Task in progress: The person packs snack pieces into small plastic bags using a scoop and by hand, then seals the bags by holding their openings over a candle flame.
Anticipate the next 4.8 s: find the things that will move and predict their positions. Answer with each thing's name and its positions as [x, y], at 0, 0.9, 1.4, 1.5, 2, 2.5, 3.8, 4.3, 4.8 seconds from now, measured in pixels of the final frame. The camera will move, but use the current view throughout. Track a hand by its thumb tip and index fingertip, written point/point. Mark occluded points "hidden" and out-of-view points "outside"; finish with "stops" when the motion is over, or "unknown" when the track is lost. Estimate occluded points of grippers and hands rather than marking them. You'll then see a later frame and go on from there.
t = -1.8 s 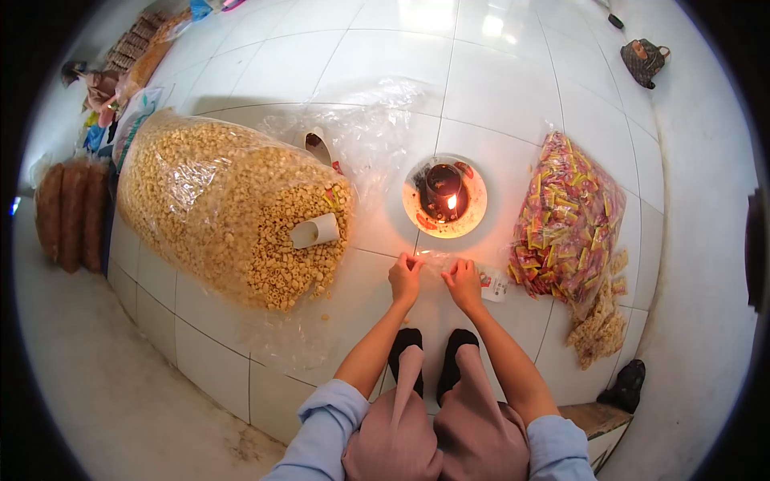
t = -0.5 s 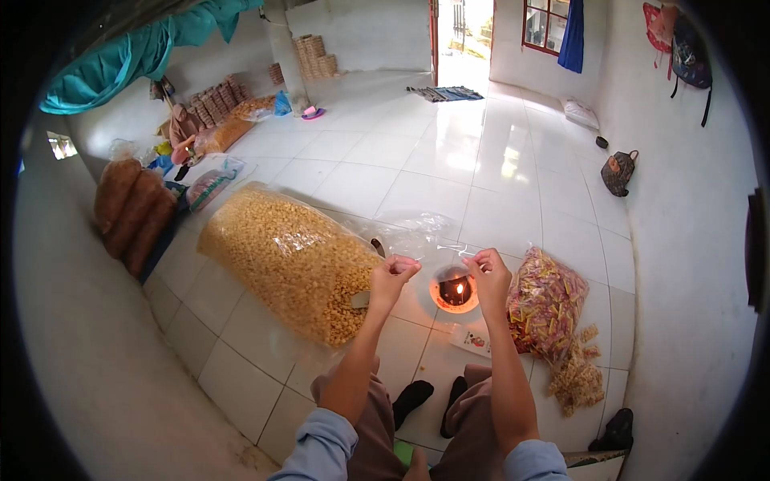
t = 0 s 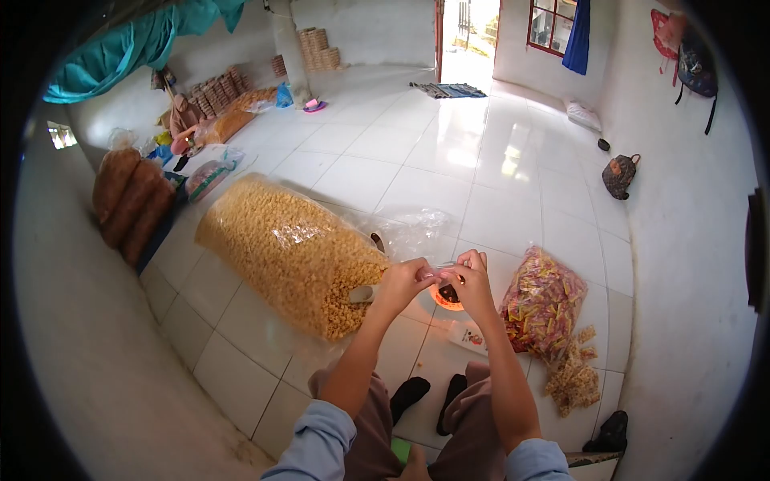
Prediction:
small clear plastic bag: [440, 272] [440, 291] [441, 292] [438, 287] [435, 280] [426, 278] [334, 314] [336, 310] [341, 273]
white plastic scoop: [362, 293] [362, 293] [362, 293] [362, 293] [362, 293] [362, 293] [379, 287] [364, 295] [357, 250]
left hand: [438, 281]/[428, 274] [432, 298]/[432, 287] [428, 299]/[428, 288] [426, 297]/[424, 285] [417, 291]/[415, 283] [433, 301]/[431, 250] [344, 311]/[336, 310] [347, 305]/[338, 305] [348, 273]/[338, 266]
right hand: [444, 276]/[444, 273] [451, 283]/[446, 275] [451, 287]/[444, 278] [453, 283]/[448, 274] [459, 280]/[457, 271] [435, 281]/[432, 271] [388, 287]/[380, 270] [365, 301]/[362, 280] [367, 251]/[354, 230]

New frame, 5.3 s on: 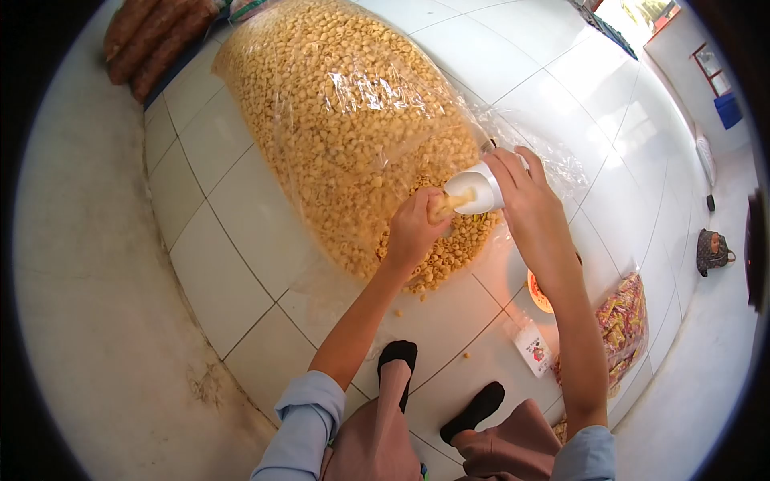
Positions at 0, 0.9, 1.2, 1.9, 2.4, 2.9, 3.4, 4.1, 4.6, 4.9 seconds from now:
small clear plastic bag: [436, 209] [402, 216] [428, 209] [418, 206] [437, 205] [470, 233] [522, 299] [634, 406] [581, 375] [606, 389]
white plastic scoop: [474, 191] [454, 211] [485, 188] [448, 224] hidden hidden hidden [449, 229] stops
left hand: [451, 214]/[438, 194] [426, 218]/[410, 202] [444, 219]/[431, 195] [437, 213]/[420, 192] [436, 201]/[440, 188] [464, 217]/[461, 221] [526, 255]/[522, 261] [629, 419]/[637, 399] [578, 390]/[587, 368] [602, 400]/[616, 378]
right hand: [518, 199]/[496, 160] [468, 236]/[475, 200] [510, 206]/[502, 163] [454, 227]/[476, 202] [445, 208]/[446, 201] [487, 228]/[483, 227] [559, 271]/[554, 257] [658, 416]/[657, 411] [580, 384]/[585, 383] [640, 410]/[645, 412]

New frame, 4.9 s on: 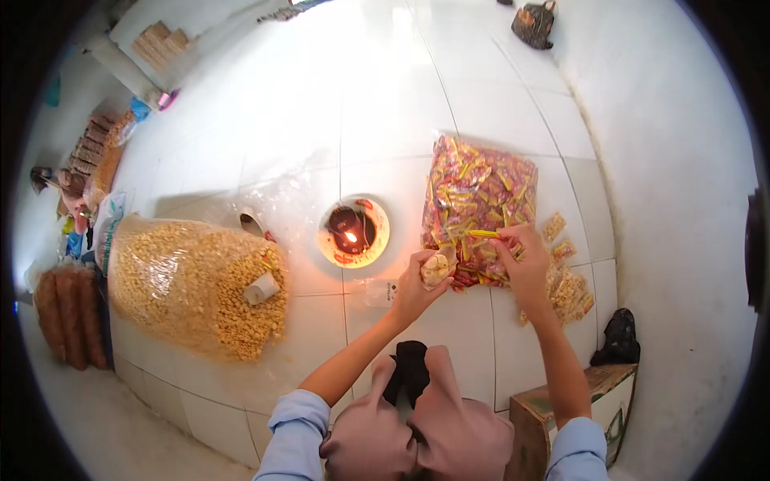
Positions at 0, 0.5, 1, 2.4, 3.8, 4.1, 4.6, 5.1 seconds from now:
small clear plastic bag: [436, 269] [396, 306] [308, 331] [327, 328] [242, 336] [243, 333] [234, 322] [228, 312]
white plastic scoop: [261, 289] [261, 289] [261, 289] [261, 289] [254, 289] [258, 294] [223, 283] [211, 281]
red and yellow seasoning sachet: [484, 233] [399, 445] [299, 311] hidden hidden hidden hidden hidden
left hand: [451, 280]/[431, 252] [424, 327]/[370, 279] [358, 319]/[294, 273] [346, 313]/[341, 271] [248, 328]/[242, 329] [248, 325]/[240, 325] [239, 314]/[231, 315] [234, 308]/[225, 308]
right hand: [495, 245]/[504, 238] [446, 441]/[464, 455] [300, 332]/[297, 327] [333, 303]/[341, 296] [266, 294]/[248, 274] [268, 296]/[251, 280] [233, 288]/[214, 265] [222, 283]/[200, 265]

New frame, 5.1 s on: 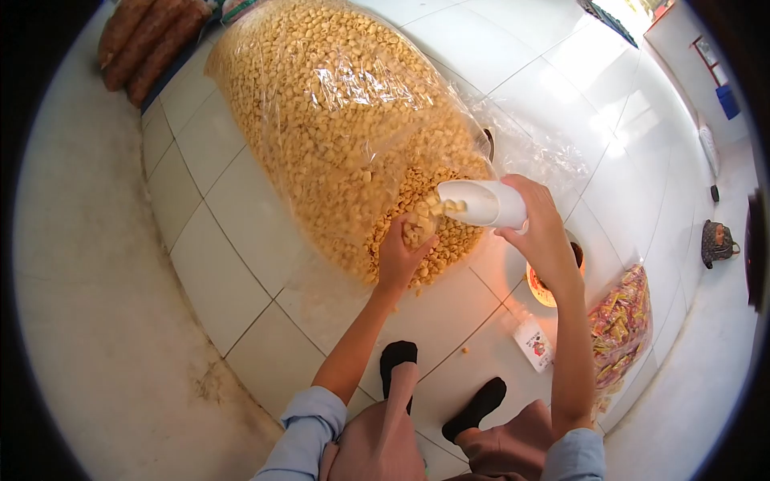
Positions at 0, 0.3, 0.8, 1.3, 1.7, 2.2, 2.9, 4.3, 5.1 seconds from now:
small clear plastic bag: [419, 228] [408, 231] [440, 232] [492, 253] [455, 262] [436, 269] [435, 258] [657, 447] [651, 434]
white plastic scoop: [482, 204] [444, 223] hidden hidden hidden [437, 223] stops
left hand: [436, 237]/[416, 218] [422, 245]/[410, 222] [450, 239]/[445, 214] [492, 232]/[485, 215] [448, 237]/[452, 238] [429, 240]/[431, 243] [428, 231]/[430, 230] [685, 423]/[687, 411] [680, 400]/[681, 387]
right hand: [503, 230]/[508, 182] [449, 240]/[467, 212] [455, 221]/[454, 210] [523, 236]/[518, 222] [467, 241]/[462, 248] [450, 239]/[445, 249] [449, 230]/[447, 233] [690, 433]/[689, 428] [689, 421]/[689, 419]

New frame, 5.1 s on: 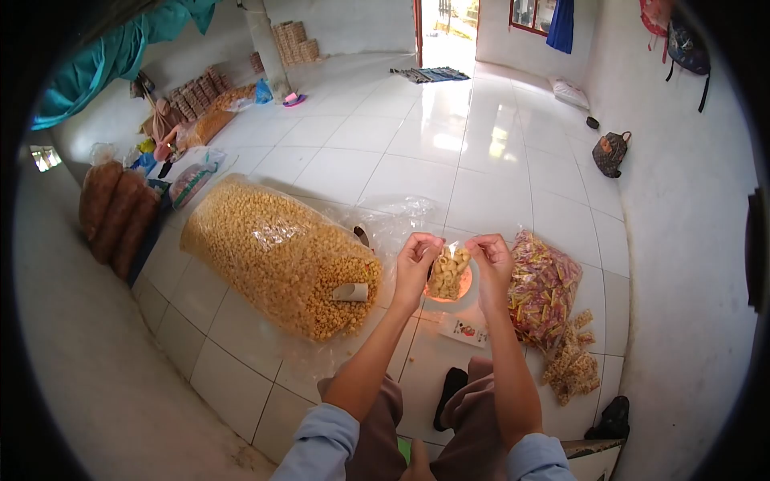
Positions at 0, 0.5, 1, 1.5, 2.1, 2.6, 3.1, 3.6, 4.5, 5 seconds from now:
small clear plastic bag: [449, 271] [451, 266] [444, 265] [448, 265] [440, 265] [442, 268] [439, 284] [463, 305] [443, 313] [448, 307]
left hand: [439, 242]/[437, 239] [436, 239]/[425, 231] [431, 239]/[427, 237] [435, 241]/[425, 234] [428, 246]/[427, 238] [430, 249]/[426, 242] [439, 259]/[435, 254] [453, 270]/[453, 269] [439, 296]/[440, 300] [437, 293]/[436, 296]
right hand: [469, 242]/[475, 243] [469, 243]/[475, 242] [466, 247]/[464, 239] [467, 247]/[466, 237] [463, 248]/[464, 242] [462, 251]/[461, 249] [458, 254]/[459, 251] [480, 271]/[472, 271] [452, 295]/[449, 297] [451, 289]/[450, 292]

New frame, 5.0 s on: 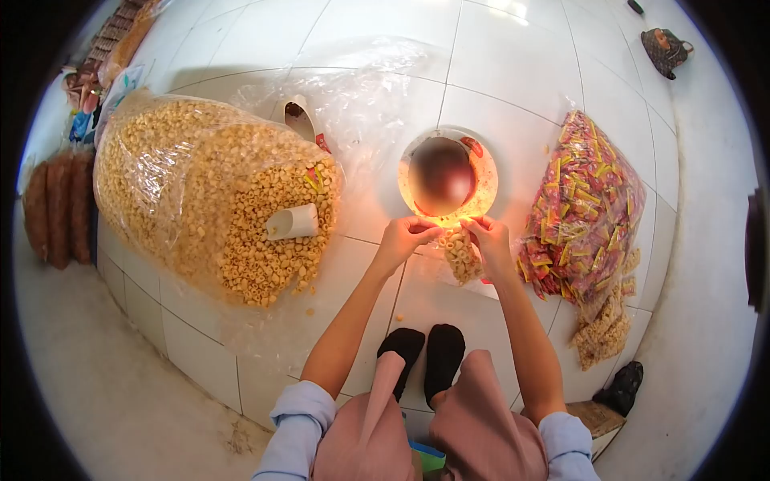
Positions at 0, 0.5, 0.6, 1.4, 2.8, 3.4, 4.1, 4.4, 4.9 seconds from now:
small clear plastic bag: [460, 254] [459, 239] [458, 239] [463, 225] [462, 287] [461, 277] [456, 256] [455, 241] [456, 232]
left hand: [440, 229]/[438, 229] [437, 219]/[434, 219] [436, 218]/[434, 218] [438, 203]/[437, 209] [455, 281]/[454, 273] [442, 242]/[447, 233] [436, 227]/[441, 224] [433, 215]/[435, 213] [436, 206]/[436, 205]
right hand: [465, 219]/[462, 221] [463, 208]/[461, 212] [463, 207]/[461, 211] [470, 196]/[467, 197] [486, 256]/[480, 247] [481, 247]/[478, 244] [475, 225]/[471, 224] [472, 211]/[469, 212] [476, 202]/[472, 200]

